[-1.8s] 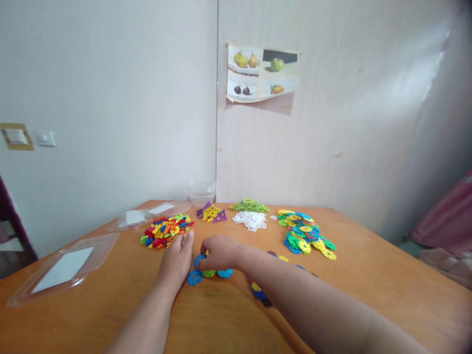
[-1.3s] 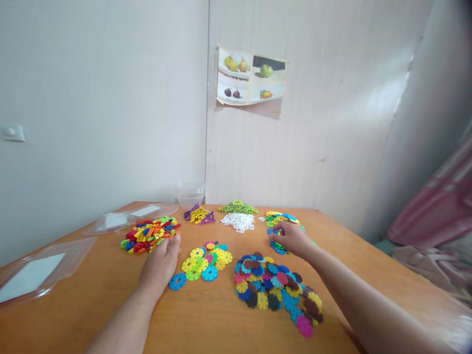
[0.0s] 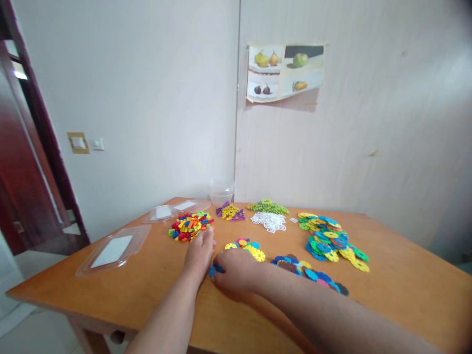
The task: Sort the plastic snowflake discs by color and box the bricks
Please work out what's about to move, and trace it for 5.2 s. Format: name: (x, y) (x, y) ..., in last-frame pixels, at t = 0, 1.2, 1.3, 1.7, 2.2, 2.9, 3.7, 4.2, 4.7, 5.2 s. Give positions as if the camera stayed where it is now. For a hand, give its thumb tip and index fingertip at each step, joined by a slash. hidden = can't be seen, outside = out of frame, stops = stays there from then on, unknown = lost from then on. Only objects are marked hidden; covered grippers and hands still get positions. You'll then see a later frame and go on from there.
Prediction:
blue snowflake disc: (215, 269) (317, 232) (320, 236) (320, 236) hidden hidden hidden hidden hidden hidden
yellow snowflake disc: (224, 256) (224, 256) (224, 256) (224, 256) (224, 256) (224, 254) (322, 236) hidden hidden hidden
right hand: (216, 278)/(222, 275) (321, 230)/(327, 240) (329, 236)/(334, 245) (328, 235)/(333, 245) (259, 249)/(258, 247) (224, 262)/(229, 251) (324, 243)/(330, 247) (288, 244)/(287, 240) (230, 267)/(236, 253) (229, 264)/(237, 251)

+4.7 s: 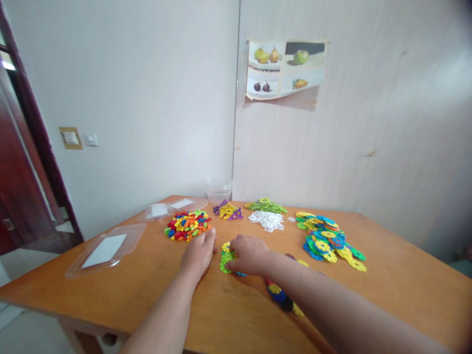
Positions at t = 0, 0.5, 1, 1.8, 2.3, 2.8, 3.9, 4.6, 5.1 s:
lime green snowflake disc: (228, 258) (229, 255) (229, 253) (320, 235) hidden hidden hidden hidden hidden
small red plastic piece: hidden hidden hidden hidden (242, 238) (241, 239) (198, 220) hidden hidden
left hand: (214, 230)/(217, 241) (215, 230)/(217, 241) (215, 230)/(217, 241) (213, 230)/(213, 240) (215, 230)/(216, 241) (212, 230)/(216, 241) (181, 235)/(180, 231) (185, 234)/(183, 230) (185, 232)/(184, 229)
right hand: (227, 267)/(233, 253) (226, 264)/(234, 251) (231, 263)/(235, 249) (320, 241)/(327, 240) (271, 241)/(268, 238) (250, 242)/(247, 242) (202, 223)/(202, 225) (220, 223)/(220, 226) (243, 258)/(237, 250)

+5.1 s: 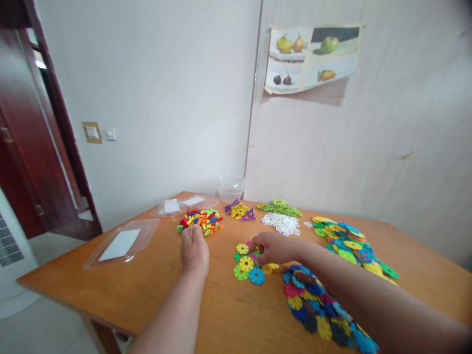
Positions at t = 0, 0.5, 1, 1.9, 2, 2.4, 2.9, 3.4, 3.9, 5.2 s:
yellow snowflake disc: (246, 264) (246, 264) (244, 263) (362, 251) (354, 245) stops
yellow snowflake disc: (242, 248) (242, 248) (242, 248) (242, 248) (242, 248) (242, 248) (242, 248) (243, 244) (261, 227) (351, 248)
right hand: (257, 263)/(251, 253) (255, 264)/(248, 255) (246, 271)/(245, 257) (368, 250)/(371, 253) (360, 253)/(363, 255) (360, 252)/(362, 256) (348, 276)/(363, 293) (353, 257)/(367, 276) (378, 240)/(372, 255) (363, 246)/(361, 262)

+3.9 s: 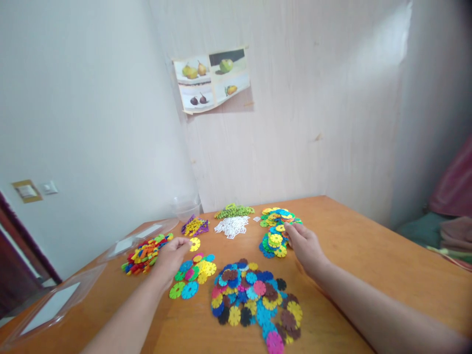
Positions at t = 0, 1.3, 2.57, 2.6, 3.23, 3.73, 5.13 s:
yellow snowflake disc: (194, 244) (272, 237) hidden hidden hidden hidden hidden
light blue snowflake disc: (187, 265) (187, 265) (187, 265) (187, 265) (194, 252) (262, 234) (272, 234)
left hand: (194, 242)/(193, 245) (215, 238)/(215, 238) (188, 265)/(186, 262) (187, 267)/(185, 263) (193, 253)/(190, 252) (261, 235)/(257, 233) (192, 280)/(192, 272)
right hand: (286, 224)/(288, 237) (277, 232)/(281, 246) (273, 239)/(284, 252) (273, 239)/(284, 252) (279, 231)/(282, 244) (283, 227)/(284, 240) (274, 239)/(282, 252)

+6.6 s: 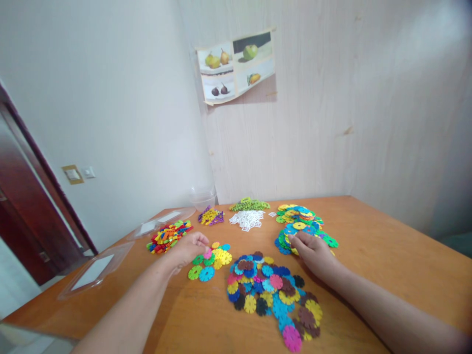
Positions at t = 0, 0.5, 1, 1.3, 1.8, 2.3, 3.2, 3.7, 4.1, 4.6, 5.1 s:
pink snowflake disc: (208, 253) (256, 267) stops
green snowflake disc: (209, 261) (209, 261) (209, 261) (210, 258) (221, 245) (283, 226) (291, 228) (291, 228) (291, 228) hidden hidden
yellow snowflake disc: hidden hidden hidden hidden hidden hidden (216, 254) (216, 252) (228, 238) (289, 226) (292, 229)
left hand: (210, 252)/(208, 245) (254, 261)/(253, 254) (212, 256)/(213, 251) (210, 264)/(211, 257) (222, 242)/(218, 241) (282, 225)/(277, 223) (216, 241)/(215, 238) (213, 259)/(212, 253) (226, 238)/(224, 236) (288, 226)/(282, 225) (251, 231)/(250, 230)
right hand: (290, 237)/(300, 250) (290, 237)/(299, 251) (287, 240)/(299, 253) (287, 241)/(298, 254) (304, 222)/(304, 236) (315, 216)/(314, 229) unknown

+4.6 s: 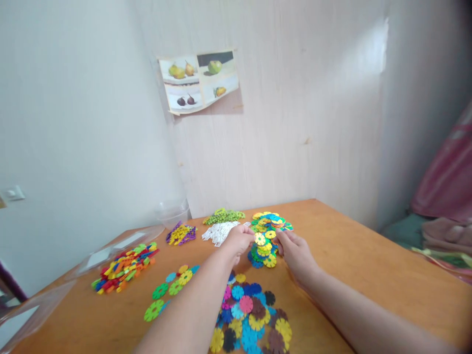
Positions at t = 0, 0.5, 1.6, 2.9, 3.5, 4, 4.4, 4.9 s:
yellow snowflake disc: hidden hidden (215, 249) (262, 240) (262, 240) hidden hidden hidden
yellow snowflake disc: hidden hidden (196, 283) (195, 281) (215, 249) (261, 237) stops
left hand: (259, 238)/(254, 238) (222, 249)/(221, 248) (214, 248)/(211, 246) (189, 290)/(197, 275) (214, 252)/(211, 248) (260, 236)/(255, 235) (228, 251)/(229, 247) (188, 287)/(195, 276)
right hand: (277, 230)/(278, 245) (270, 236)/(273, 251) (278, 230)/(276, 244) (269, 239)/(271, 253) (275, 232)/(275, 246) (274, 232)/(275, 247) (270, 237)/(272, 251) (264, 244)/(269, 259)

